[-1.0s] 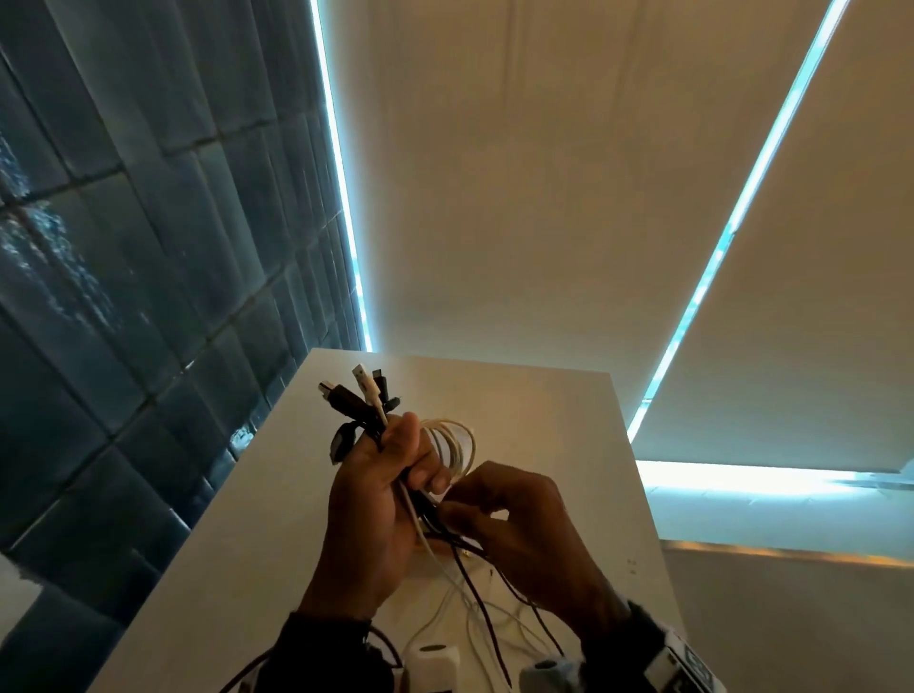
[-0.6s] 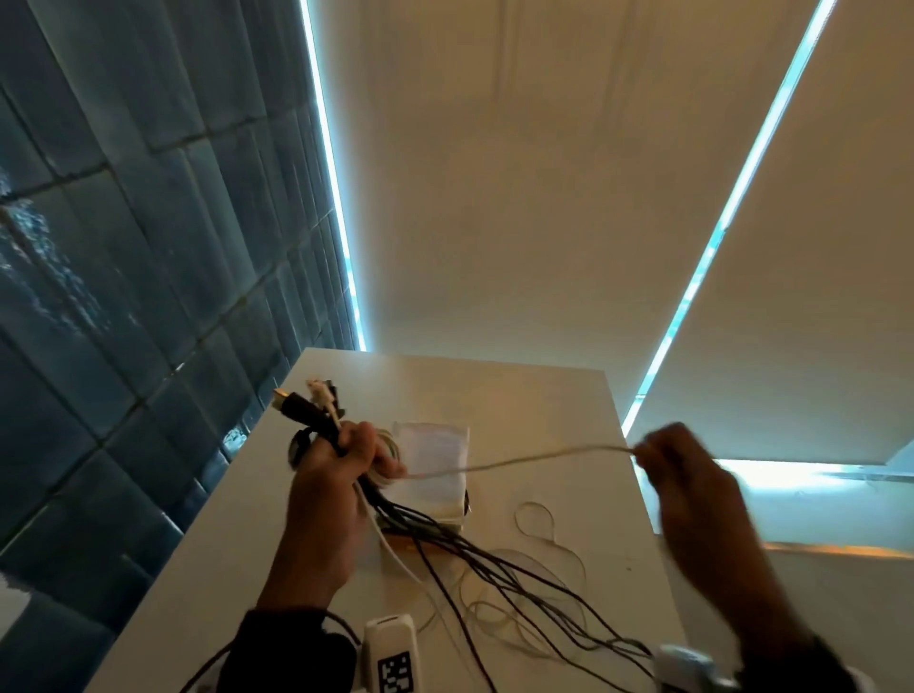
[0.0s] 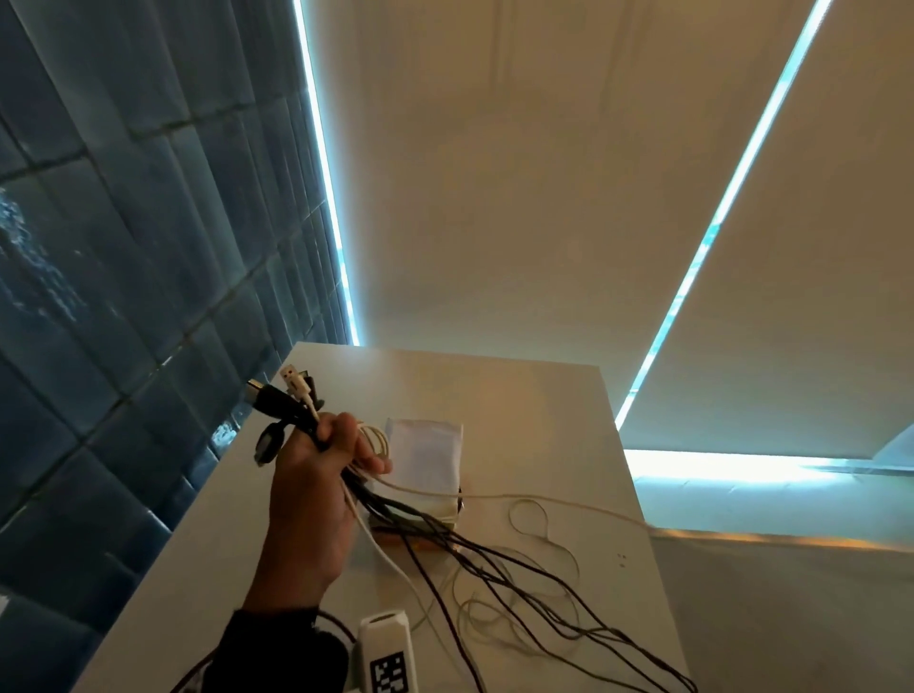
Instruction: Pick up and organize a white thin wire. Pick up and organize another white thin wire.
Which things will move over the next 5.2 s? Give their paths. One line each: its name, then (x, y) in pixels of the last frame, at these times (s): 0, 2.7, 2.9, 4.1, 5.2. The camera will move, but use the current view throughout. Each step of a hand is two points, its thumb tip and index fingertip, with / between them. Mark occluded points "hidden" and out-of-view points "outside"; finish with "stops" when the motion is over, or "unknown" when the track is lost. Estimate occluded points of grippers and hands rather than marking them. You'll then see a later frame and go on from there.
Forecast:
bundle of black and white cables: hidden (337, 416) (355, 454) (409, 502) (366, 502)
thin white wire: hidden (418, 450) (419, 487) hidden hidden
thin white wire: (534, 550) (534, 550) (534, 550) (466, 550) (453, 524)

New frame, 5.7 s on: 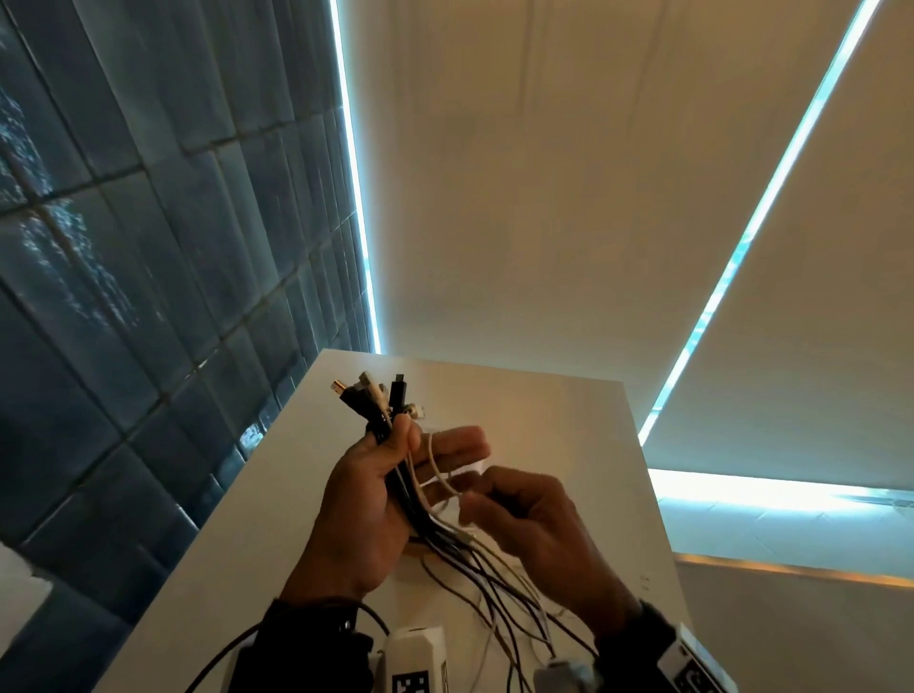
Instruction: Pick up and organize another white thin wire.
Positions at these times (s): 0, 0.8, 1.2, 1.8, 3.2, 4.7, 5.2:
bundle of black and white cables: (414, 512) (389, 516) (396, 515) (383, 504) (396, 525) (399, 515) (394, 510)
thin white wire: (443, 480) (445, 518) (461, 462) (421, 485) (415, 476) (422, 451) (409, 455)
left hand: (407, 417)/(433, 441) (375, 410)/(390, 442) (389, 414)/(400, 439) (355, 402)/(365, 431) (388, 418)/(414, 440) (388, 421)/(410, 439) (372, 411)/(392, 434)
right hand: (467, 493)/(466, 519) (493, 540)/(492, 566) (511, 473)/(500, 488) (481, 520)/(481, 551) (469, 486)/(463, 500) (468, 445)/(457, 462) (451, 508)/(443, 527)

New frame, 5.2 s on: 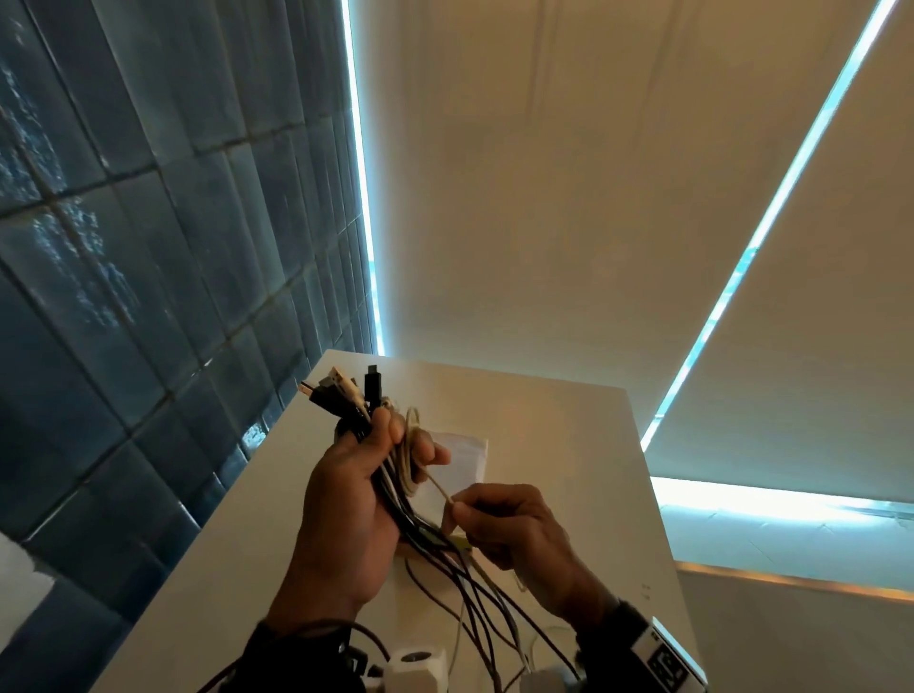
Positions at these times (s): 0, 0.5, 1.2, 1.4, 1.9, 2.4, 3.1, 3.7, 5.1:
bundle of black and white cables: (400, 512) (382, 515) (402, 517) (409, 519) (394, 518) (373, 526) (399, 527) (384, 520) (390, 519)
thin white wire: (414, 457) (410, 453) (449, 474) (448, 484) (422, 456) (399, 473) (424, 471) (412, 463) (415, 464)
left hand: (380, 413)/(400, 436) (362, 411)/(374, 442) (388, 412)/(408, 429) (397, 412)/(426, 431) (366, 414)/(377, 445) (353, 432)/(363, 446) (380, 430)/(392, 448) (366, 423)/(375, 439) (373, 422)/(384, 443)
right hand: (455, 511)/(447, 530) (469, 545)/(465, 567) (447, 448)/(450, 488) (441, 477)/(476, 501) (456, 507)/(472, 542) (493, 506)/(485, 527) (435, 519)/(437, 536) (477, 550)/(475, 572) (467, 536)/(468, 563)

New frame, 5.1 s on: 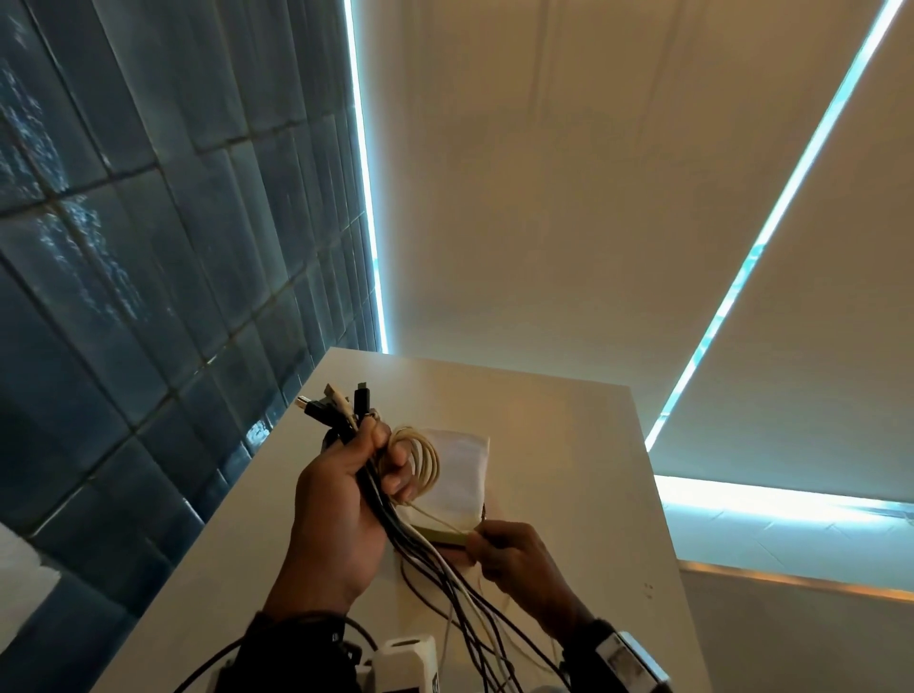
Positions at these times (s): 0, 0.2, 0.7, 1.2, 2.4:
bundle of black and white cables: (388, 517) (384, 517) (397, 517) (385, 514) (401, 531)
thin white wire: (416, 462) (411, 460) (428, 467) (419, 455) (428, 477)
left hand: (373, 420)/(383, 441) (371, 419)/(382, 438) (390, 422)/(406, 438) (371, 414)/(380, 434) (402, 431)/(427, 444)
right hand: (468, 534)/(469, 561) (482, 555)/(482, 579) (483, 456)/(475, 467) (448, 517)/(445, 539) (462, 473)/(451, 486)

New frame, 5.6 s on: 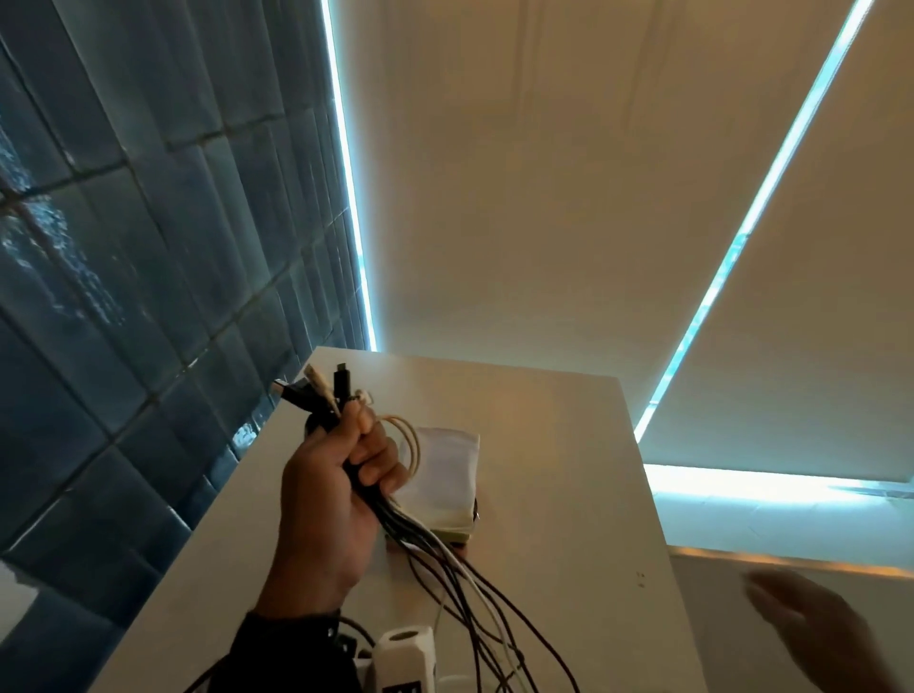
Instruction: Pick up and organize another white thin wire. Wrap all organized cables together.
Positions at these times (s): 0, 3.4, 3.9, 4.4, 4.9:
bundle of black and white cables: (388, 514) (526, 436) (441, 378) (554, 425) (464, 452)
left hand: (360, 404)/(365, 426) (514, 318)/(525, 349) (408, 260)/(413, 272) (548, 344)/(565, 381) (442, 349)/(446, 377)
right hand: (689, 553)/(684, 535) (589, 480)/(589, 545) unknown

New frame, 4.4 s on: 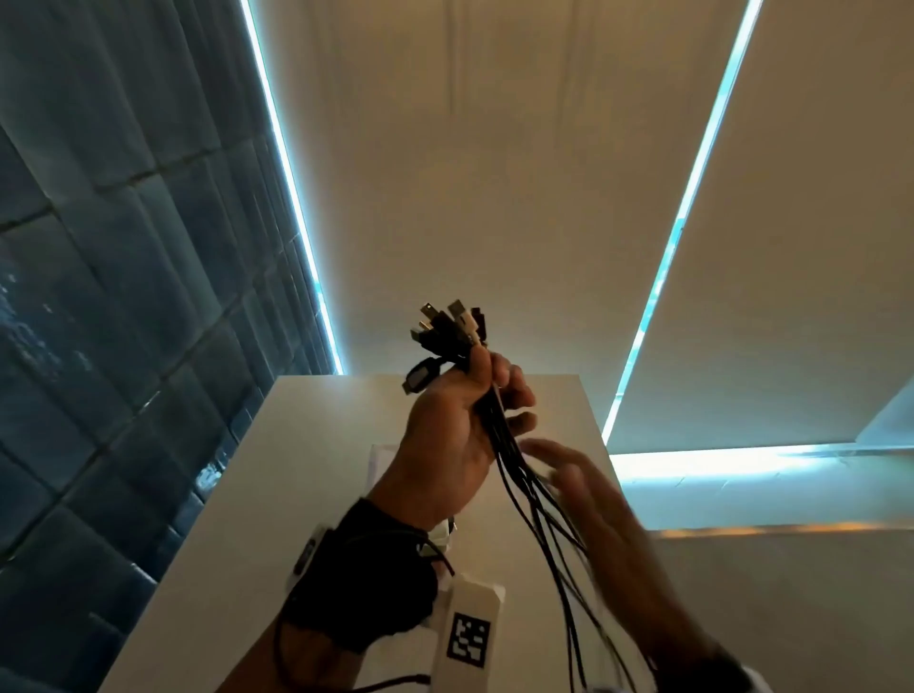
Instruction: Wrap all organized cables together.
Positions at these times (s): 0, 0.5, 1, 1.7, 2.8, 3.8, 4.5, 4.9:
bundle of black and white cables: (497, 426) (419, 462) (473, 554) (496, 556) (447, 492) (410, 464) (417, 541) (459, 540)
left hand: (484, 350)/(503, 384) (391, 365)/(395, 392) (479, 471)/(494, 513) (533, 583)/(551, 596) (471, 436)/(505, 464) (408, 386)/(405, 429) (441, 479)/(469, 499) (504, 554)/(511, 522)
right hand: (570, 454)/(527, 436) (507, 532)/(525, 595) (578, 486)/(596, 508) (514, 461)/(525, 483) (463, 536)/(436, 507) (466, 521)/(462, 579) (563, 514)/(588, 531) (501, 447)/(507, 455)

